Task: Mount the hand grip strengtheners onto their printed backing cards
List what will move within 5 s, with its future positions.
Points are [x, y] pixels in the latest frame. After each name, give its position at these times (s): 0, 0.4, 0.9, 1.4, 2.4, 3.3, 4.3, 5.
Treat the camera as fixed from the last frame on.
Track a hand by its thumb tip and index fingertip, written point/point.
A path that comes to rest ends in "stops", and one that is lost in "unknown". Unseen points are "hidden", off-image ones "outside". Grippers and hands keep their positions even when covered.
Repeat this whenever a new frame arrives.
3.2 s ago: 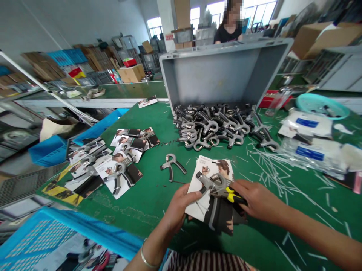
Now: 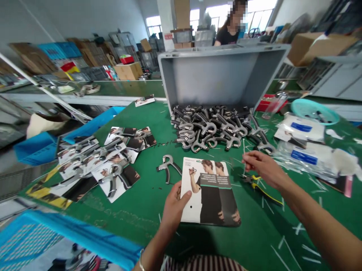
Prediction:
printed backing card: [201, 191] [189, 196] [189, 197] [193, 197] [193, 184] [197, 191] stops
white zip tie: [244, 155] [187, 182] [186, 185] [193, 187] [191, 176] [198, 178] [194, 183] [209, 185]
left hand: [191, 190]/[188, 181] [177, 199]/[175, 190] [176, 194]/[180, 189] [183, 185]/[184, 179] [185, 181]/[186, 178] [185, 195]/[191, 194] [190, 195]/[192, 191] [193, 189]/[190, 178]
right hand: [244, 155]/[244, 157] [194, 174]/[193, 175] [193, 180]/[190, 182] [198, 186]/[194, 186] [191, 177]/[191, 181] [202, 176]/[201, 178] [203, 183]/[196, 185] [230, 180]/[225, 180]

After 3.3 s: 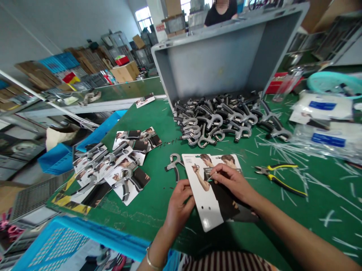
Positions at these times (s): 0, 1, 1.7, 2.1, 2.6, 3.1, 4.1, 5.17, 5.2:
printed backing card: [209, 190] [208, 189] [213, 189] [223, 191] [216, 186] [215, 193] [215, 192] [218, 193] [218, 193]
white zip tie: [208, 176] [205, 181] [222, 183] hidden hidden hidden hidden hidden hidden
white zip tie: hidden hidden hidden hidden [281, 142] [226, 163] [194, 174] [196, 182] [196, 181]
left hand: [197, 195]/[203, 193] [202, 194]/[204, 189] [205, 188]/[200, 175] [213, 186]/[209, 177] [199, 185]/[197, 178] [193, 187]/[195, 181] [195, 182]/[195, 179] [198, 186]/[195, 177] [197, 186]/[194, 176]
right hand: [213, 174]/[212, 176] [214, 181]/[208, 184] [244, 175]/[238, 176] [280, 145]/[280, 146] [280, 143]/[281, 149] [235, 150]/[234, 151] [201, 173]/[200, 174] [204, 178]/[199, 179] [203, 179]/[199, 180]

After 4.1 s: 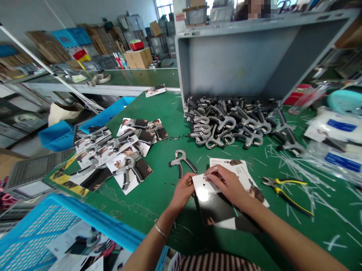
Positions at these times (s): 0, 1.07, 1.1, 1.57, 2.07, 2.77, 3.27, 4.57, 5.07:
printed backing card: [222, 197] [226, 200] [226, 200] [231, 204] [234, 196] [237, 203] stops
gray and black grip strengthener: hidden hidden hidden [270, 140] [259, 133] [241, 183] [246, 200] [245, 202] [238, 197]
white zip tie: [207, 176] [209, 185] [209, 185] [222, 183] [237, 218] [263, 233] [263, 233] hidden hidden
left hand: [200, 183]/[199, 179] [203, 188]/[201, 178] [203, 188]/[199, 177] [205, 179]/[205, 175] [213, 202]/[211, 204] [222, 182]/[221, 168] [226, 189]/[231, 186] [229, 188]/[225, 172] [218, 209]/[220, 183]
right hand: [210, 175]/[208, 177] [211, 181]/[206, 181] [210, 182]/[205, 182] [219, 182]/[216, 183] [248, 133]/[251, 131] [252, 179]/[251, 176] [267, 224]/[253, 216] [252, 217]/[241, 210] [240, 224]/[234, 218]

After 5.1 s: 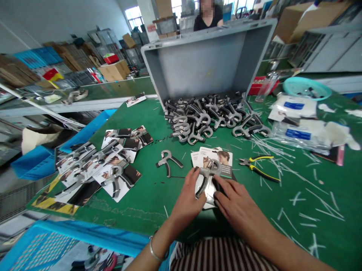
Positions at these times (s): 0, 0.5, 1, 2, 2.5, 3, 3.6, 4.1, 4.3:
gray and black grip strengthener: [210, 175] [212, 177] [217, 177] [218, 173] [218, 174] [219, 175] [216, 176] [216, 179] [214, 179]
left hand: [201, 192]/[200, 170] [211, 206]/[211, 191] [209, 168]/[214, 162] [216, 170]/[220, 169] [217, 172]/[221, 171] [219, 171]/[220, 174] [225, 201]/[227, 198] [209, 202]/[209, 200] [206, 202]/[208, 201]
right hand: [219, 199]/[215, 196] [225, 193]/[215, 184] [223, 181]/[221, 182] [221, 173]/[220, 178] [220, 177]/[219, 182] [222, 174]/[218, 171] [222, 175]/[220, 169] [223, 199]/[221, 203] [215, 203]/[211, 206]

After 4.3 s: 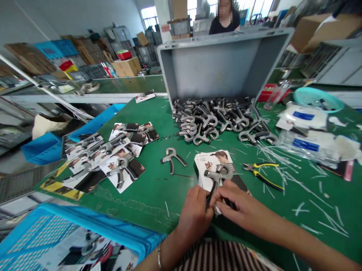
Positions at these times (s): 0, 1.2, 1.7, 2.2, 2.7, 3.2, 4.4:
yellow-handled cutting pliers: [257, 170] [257, 170] [257, 170] [257, 170] [257, 170] [255, 170] [243, 174]
printed backing card: [220, 182] [220, 182] [220, 182] [220, 182] [220, 182] [218, 181] [224, 170]
gray and black grip strengthener: [219, 178] [220, 178] [220, 179] [221, 178] [221, 172] [219, 179] [225, 167]
white zip tie: hidden [215, 195] [215, 196] [213, 196] [209, 195] [206, 195] [212, 182]
left hand: [208, 201]/[210, 201] [215, 194]/[215, 194] [216, 196]/[217, 196] [215, 198]/[216, 203] [210, 195]/[211, 188] [207, 184]/[207, 176] [217, 170]/[217, 167]
right hand: [218, 202]/[214, 205] [222, 194]/[223, 196] [221, 196]/[224, 200] [220, 197]/[220, 199] [222, 199]/[222, 205] [262, 176]/[259, 164] [256, 182]/[245, 168]

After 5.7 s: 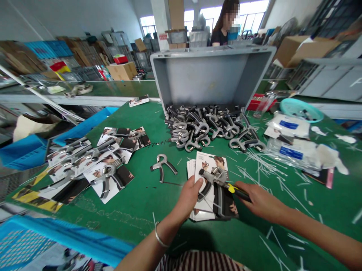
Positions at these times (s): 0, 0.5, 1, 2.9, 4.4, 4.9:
yellow-handled cutting pliers: [231, 188] [237, 186] [227, 189] [251, 206] [255, 185] [255, 185]
printed backing card: [212, 184] [214, 177] [191, 146] [113, 160] [119, 161] [119, 161]
gray and black grip strengthener: [214, 181] [214, 175] [192, 142] [116, 156] [119, 159] [119, 159]
left hand: [207, 180]/[206, 177] [207, 170]/[208, 174] [180, 149]/[182, 152] [143, 157]/[143, 154] [214, 184]/[214, 188] [211, 188]/[211, 190]
right hand: [239, 197]/[236, 196] [248, 195]/[242, 187] [229, 205]/[213, 196] [245, 219]/[244, 204] [233, 174]/[229, 176] [219, 181]/[220, 186]

